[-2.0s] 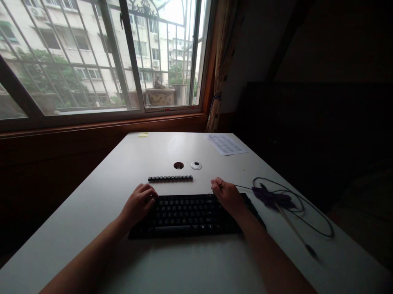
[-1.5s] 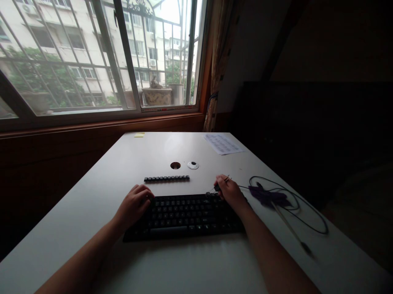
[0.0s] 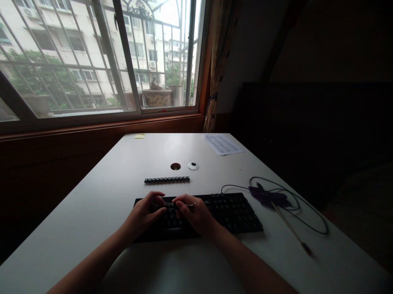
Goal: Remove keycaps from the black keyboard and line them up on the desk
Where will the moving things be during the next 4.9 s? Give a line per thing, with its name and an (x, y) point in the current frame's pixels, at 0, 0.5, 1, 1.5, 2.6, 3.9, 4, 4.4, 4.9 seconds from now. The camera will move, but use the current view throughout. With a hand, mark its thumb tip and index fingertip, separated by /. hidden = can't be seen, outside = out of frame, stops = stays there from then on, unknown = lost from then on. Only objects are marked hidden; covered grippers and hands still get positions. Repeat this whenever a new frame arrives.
wire keycap puller: (180, 204) (180, 204) (181, 205) (182, 203) (187, 226) (201, 184) hidden hidden hidden
black keycap: (165, 204) (164, 204) (166, 205) (167, 202) (169, 210) (193, 184) (194, 180) stops
left hand: (165, 209)/(165, 196) (165, 210)/(165, 195) (165, 209)/(165, 207) (163, 209)/(164, 207) (170, 216)/(169, 208) (170, 210)/(172, 208) stops
right hand: (179, 203)/(174, 205) (178, 204)/(173, 206) (179, 203)/(173, 205) (180, 202)/(175, 204) (175, 218)/(171, 211) (195, 186)/(194, 184) (196, 182)/(195, 180) (196, 177)/(194, 177) (194, 179)/(193, 177)

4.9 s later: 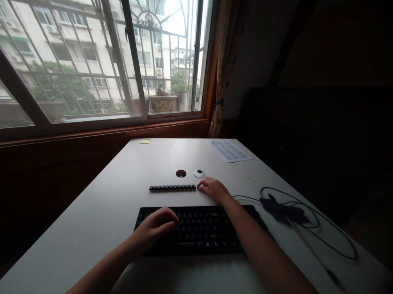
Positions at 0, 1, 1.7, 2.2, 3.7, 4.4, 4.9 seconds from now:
left hand: (177, 223)/(179, 223) (177, 224)/(179, 223) (176, 224)/(179, 223) (176, 224)/(179, 223) (180, 239)/(188, 235) (189, 252)/(198, 216) (193, 251)/(198, 215)
right hand: (200, 188)/(199, 186) (199, 188)/(198, 186) (199, 188)/(198, 185) (199, 189)/(198, 186) (232, 184)/(231, 197) (228, 191)/(229, 190) (231, 191)/(230, 200)

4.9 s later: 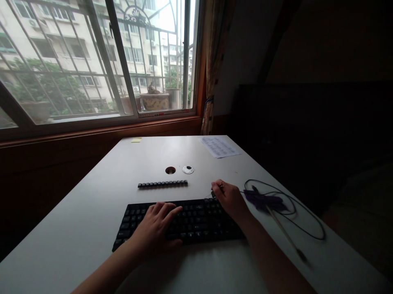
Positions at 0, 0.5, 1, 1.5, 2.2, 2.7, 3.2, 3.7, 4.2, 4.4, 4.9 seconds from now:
wire keycap puller: (216, 192) (209, 193) (216, 190) (201, 204) (189, 209) (188, 211) (187, 213) (187, 212) (187, 207) (188, 207) (202, 210)
black keycap: hidden hidden (206, 199) (194, 203) (173, 210) (173, 213) (172, 211) (173, 211) (172, 213) (172, 211) (169, 207)
left hand: (178, 242)/(183, 208) (178, 241)/(183, 210) (178, 241)/(183, 210) (176, 223)/(179, 208) (173, 214)/(172, 205) (173, 218)/(173, 207) (173, 213)/(171, 208) (174, 213)/(172, 211) (172, 216)/(173, 212) (172, 214)/(173, 209) (170, 212)/(170, 208)
right hand: (213, 184)/(213, 192) (206, 189)/(207, 196) (215, 182)/(213, 189) (199, 195)/(198, 201) (186, 211)/(183, 212) (184, 212)/(182, 214) (184, 214)/(181, 215) (185, 214)/(180, 213) (187, 205)/(183, 209) (187, 206)/(184, 209) (194, 205)/(190, 207)

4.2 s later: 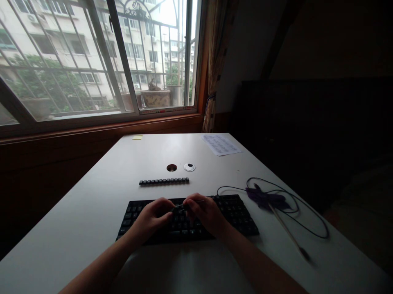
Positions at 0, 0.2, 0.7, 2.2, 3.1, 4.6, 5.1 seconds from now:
wire keycap puller: (189, 204) (190, 205) (205, 207) hidden hidden hidden hidden
black keycap: (174, 210) (174, 208) (171, 204) (177, 208) (193, 179) stops
right hand: (189, 202)/(185, 206) (189, 203)/(186, 206) (196, 202)/(192, 204) (184, 210)/(181, 204) (194, 179)/(192, 178) (193, 180)/(191, 178) (198, 168)/(195, 169)

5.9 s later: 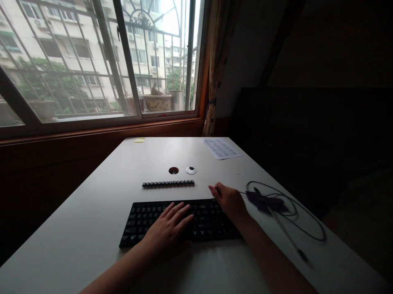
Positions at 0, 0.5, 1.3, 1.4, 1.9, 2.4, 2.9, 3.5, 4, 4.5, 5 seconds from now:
wire keycap puller: (217, 191) (222, 192) (197, 207) (197, 207) (195, 206) (194, 207) (194, 206) (193, 206) (194, 207) (197, 207) (202, 210)
black keycap: hidden (213, 199) (181, 209) (181, 209) (180, 209) (179, 209) (178, 210) (176, 208) stops
left hand: (188, 242)/(195, 216) (188, 240)/(196, 217) (181, 214)/(179, 211) (181, 215)/(179, 212) (179, 215)/(178, 210) (177, 214)/(179, 211) (176, 215)/(178, 213) (175, 210)/(174, 208) stops
right hand: (211, 187)/(215, 193) (222, 183)/(223, 191) (193, 209)/(191, 208) (192, 209)/(191, 209) (193, 206)/(192, 208) (191, 209)/(190, 208) (192, 206)/(191, 208) (193, 206)/(191, 208) (193, 206)/(191, 207) (195, 206)/(194, 210) (196, 208)/(193, 211)

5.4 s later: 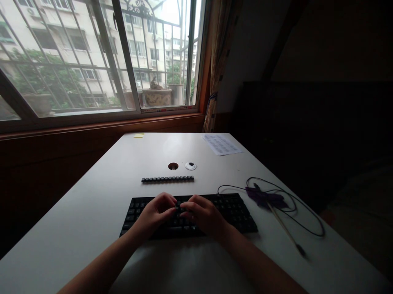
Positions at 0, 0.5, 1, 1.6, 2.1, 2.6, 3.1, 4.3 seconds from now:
black keycap: (178, 207) (179, 209) (179, 207) (179, 208) (180, 209) (181, 209) (181, 210) (199, 179)
right hand: (184, 215)/(182, 209) (182, 216)/(179, 210) (184, 214)/(181, 207) (184, 214)/(181, 207) (185, 212)/(181, 206) (185, 213)/(182, 206) (184, 215)/(180, 209) (200, 181)/(199, 178)

